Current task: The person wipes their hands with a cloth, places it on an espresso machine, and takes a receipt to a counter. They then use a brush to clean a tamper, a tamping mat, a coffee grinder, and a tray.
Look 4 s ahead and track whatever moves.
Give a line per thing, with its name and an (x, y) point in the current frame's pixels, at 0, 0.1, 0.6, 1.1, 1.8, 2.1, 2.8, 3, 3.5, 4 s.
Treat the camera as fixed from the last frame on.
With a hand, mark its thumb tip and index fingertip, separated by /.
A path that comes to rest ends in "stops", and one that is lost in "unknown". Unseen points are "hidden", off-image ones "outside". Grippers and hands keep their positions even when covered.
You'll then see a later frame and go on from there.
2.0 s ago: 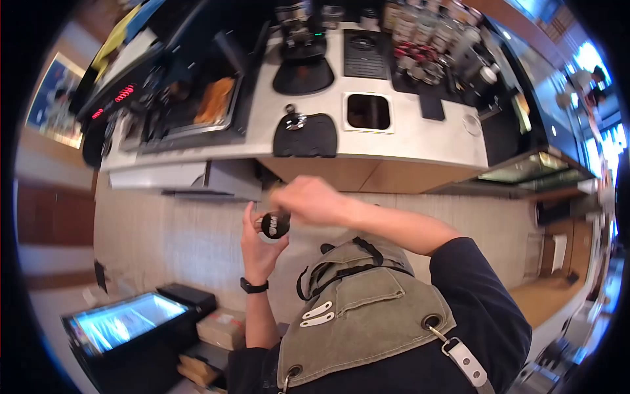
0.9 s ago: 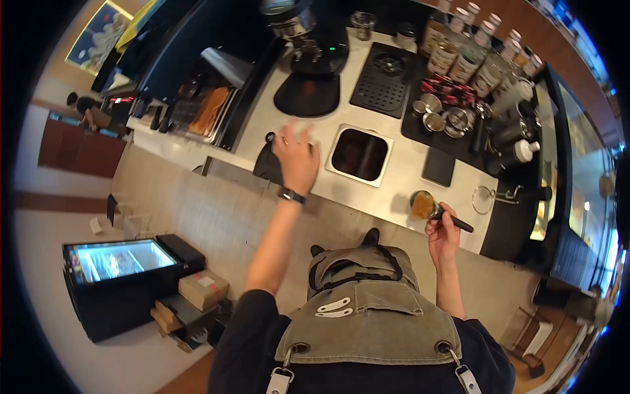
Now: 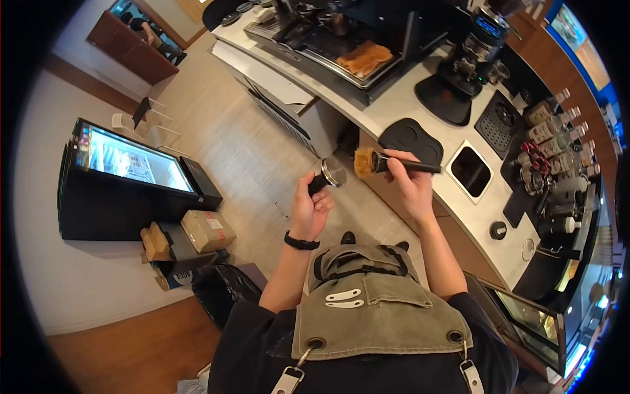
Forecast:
black-handled cleaning brush: (394, 164) (378, 177) (318, 162) (311, 172) (366, 196) (339, 218) (323, 195) (300, 189) (304, 196) (337, 191)
steel tamper with black handle: (328, 177) (309, 180) (287, 200) (260, 211) (264, 185) (272, 193) (261, 200) (255, 202) (249, 201) (268, 183)
left hand: (309, 173)/(315, 187) (300, 176)/(303, 190) (287, 186)/(285, 197) (268, 191)/(268, 199) (275, 185)/(280, 187) (284, 182)/(292, 184) (267, 183)/(283, 190) (260, 183)/(276, 191) (256, 179)/(274, 187) (292, 180)/(283, 174)
right hand: (390, 163)/(385, 156) (371, 177)/(364, 167) (311, 168)/(315, 163) (301, 172)/(298, 172) (359, 198)/(361, 190) (334, 224)/(334, 210) (324, 200)/(317, 188) (298, 195)/(292, 182) (306, 203)/(298, 192) (333, 197)/(328, 184)

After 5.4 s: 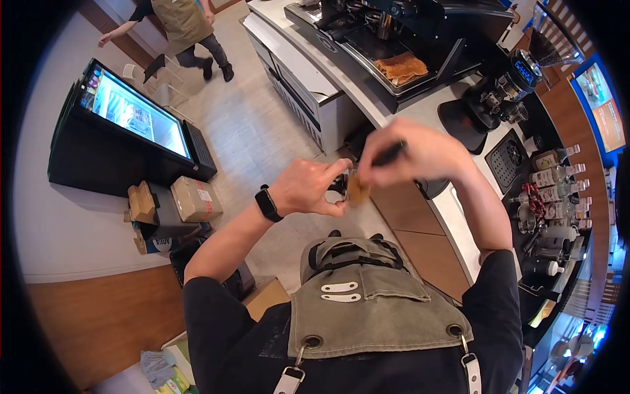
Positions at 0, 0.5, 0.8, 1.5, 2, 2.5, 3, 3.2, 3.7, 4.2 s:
black-handled cleaning brush: (376, 166) (360, 136) (358, 135) (358, 165) (355, 163) (358, 158) (354, 159) (349, 160) (340, 163) (345, 160)
steel tamper with black handle: (341, 184) (333, 183) (323, 179) (312, 164) (305, 162) (314, 159) (311, 149) (310, 146) (303, 159) (303, 160)
left hand: (342, 202)/(346, 167) (333, 203)/(330, 167) (326, 197)/(321, 162) (305, 146)/(320, 158) (288, 147)/(316, 153) (314, 146)/(316, 150) (321, 146)/(313, 143) (313, 144)/(306, 138) (283, 137)/(309, 139) (290, 141)/(305, 146)
right hand: (373, 179)/(368, 175) (354, 144)/(350, 137) (349, 149)/(343, 142) (353, 161)/(355, 154) (348, 161)/(351, 154) (349, 153)/(352, 149) (345, 155)/(347, 149) (339, 155)/(344, 149) (333, 160)/(336, 150) (339, 157)/(342, 150)

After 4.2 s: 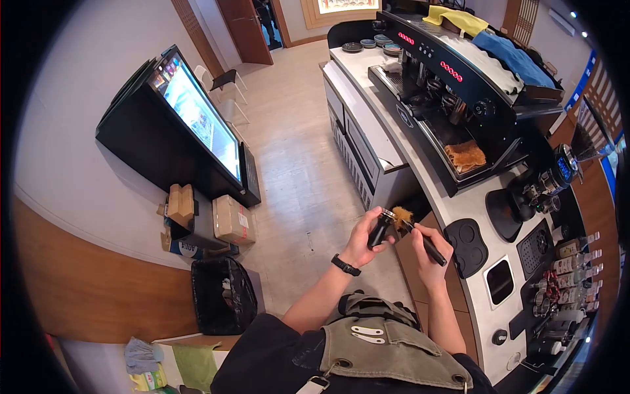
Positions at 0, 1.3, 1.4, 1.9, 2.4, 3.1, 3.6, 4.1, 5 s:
black-handled cleaning brush: (419, 236) (422, 236) (421, 236) (410, 243) (393, 246) (400, 222) (394, 222) (391, 228) (382, 230)
steel tamper with black handle: (381, 227) (372, 219) (366, 218) (342, 235) (331, 234) (351, 224) (352, 221) (347, 211) (351, 208)
left hand: (375, 208)/(384, 215) (368, 201)/(368, 204) (359, 201)/(367, 206) (327, 222)/(346, 220) (315, 219)/(331, 227) (343, 210)/(354, 220) (340, 202)/(359, 213) (347, 202)/(344, 203) (350, 203)/(350, 199)
right hand: (416, 233)/(418, 227) (420, 232)/(418, 234) (420, 233)/(418, 235) (412, 238)/(407, 240) (392, 242)/(388, 243) (394, 218)/(398, 214) (389, 219)/(389, 216) (384, 225)/(389, 220) (374, 226)/(381, 219)

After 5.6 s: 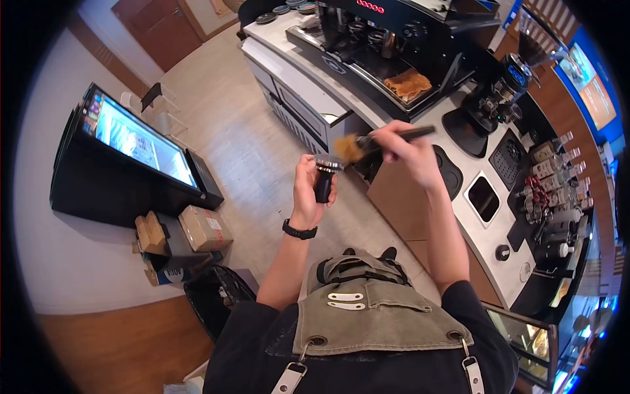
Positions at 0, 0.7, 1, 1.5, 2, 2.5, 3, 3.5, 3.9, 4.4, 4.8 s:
black-handled cleaning brush: (382, 141) (415, 202) (443, 248) (490, 266) (504, 275) (493, 242) (448, 222) (347, 186) (291, 245) (281, 242) (329, 157)
steel tamper with black handle: (325, 177) (357, 195) (423, 179) (497, 221) (501, 237) stops
black rubber tamping mat: (447, 172) (447, 172) (447, 172) (447, 172) (447, 172) (447, 172) (394, 174) (284, 197) (281, 203) (295, 220) (289, 220)
left hand: (309, 160)/(323, 163) (365, 185)/(365, 180) (431, 184)/(429, 169) (501, 224)/(505, 221) (503, 243)/(512, 236) (435, 179)/(430, 186) (387, 173)/(386, 167) (274, 200)/(274, 189) (262, 208)/(266, 191) (263, 216)/(274, 198) (267, 222)/(271, 191)
right hand: (380, 135)/(376, 140) (411, 202)/(413, 208) (441, 246)/(437, 245) (488, 265)/(487, 261) (503, 273)/(503, 270) (489, 243)/(488, 238) (441, 220)/(441, 219) (341, 187)/(344, 188) (296, 232)/(297, 228) (286, 223)/(287, 224) (322, 156)/(322, 159)

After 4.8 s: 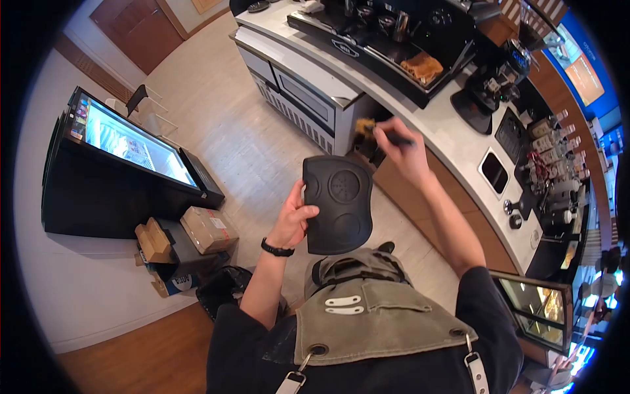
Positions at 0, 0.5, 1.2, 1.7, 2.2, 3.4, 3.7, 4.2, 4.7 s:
black-handled cleaning brush: (384, 134) (393, 157) (348, 246) (374, 200) (370, 198) (341, 214) (363, 188) (365, 172) (417, 205)
black rubber tamping mat: (337, 204) (331, 198) (326, 182) (331, 169) (339, 171) (321, 166) (316, 155) (335, 169) (378, 166)
left hand: (317, 208)/(313, 175) (321, 207)/(317, 173) (314, 194)/(302, 162) (323, 185)/(308, 151) (334, 192)/(324, 153) (303, 157)/(304, 147) (297, 162)/(297, 144) (319, 184)/(323, 162) (367, 175)/(371, 153)
right hand: (377, 133)/(377, 136) (389, 153)/(389, 156) (354, 231)/(353, 229) (369, 201)/(372, 205) (362, 194)/(367, 196) (341, 215)/(343, 213) (358, 192)/(361, 190) (362, 172)/(365, 173) (413, 211)/(412, 211)

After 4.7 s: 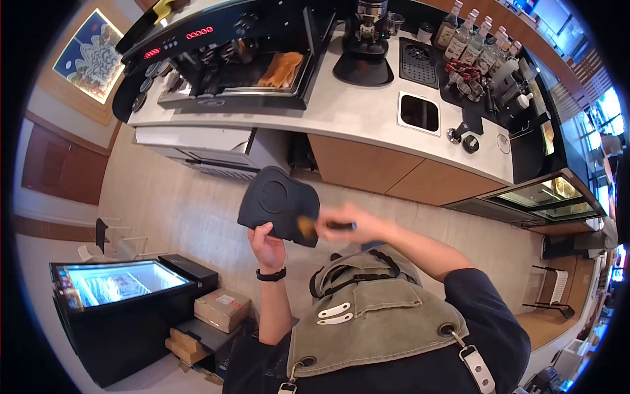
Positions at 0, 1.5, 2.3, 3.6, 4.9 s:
black-handled cleaning brush: (327, 226) (351, 118) (336, 89) (398, 96) (460, 161)
black rubber tamping mat: (280, 206) (280, 140) (233, 150) (301, 124) (362, 120)
left hand: (269, 226)/(263, 203) (270, 160)/(264, 148) (226, 170)/(225, 160) (283, 142)/(283, 128) (350, 135)/(344, 142)
right hand: (324, 235)/(325, 234) (348, 120)/(351, 124) (330, 89)/(334, 87) (394, 92)/(398, 96) (456, 165)/(452, 162)

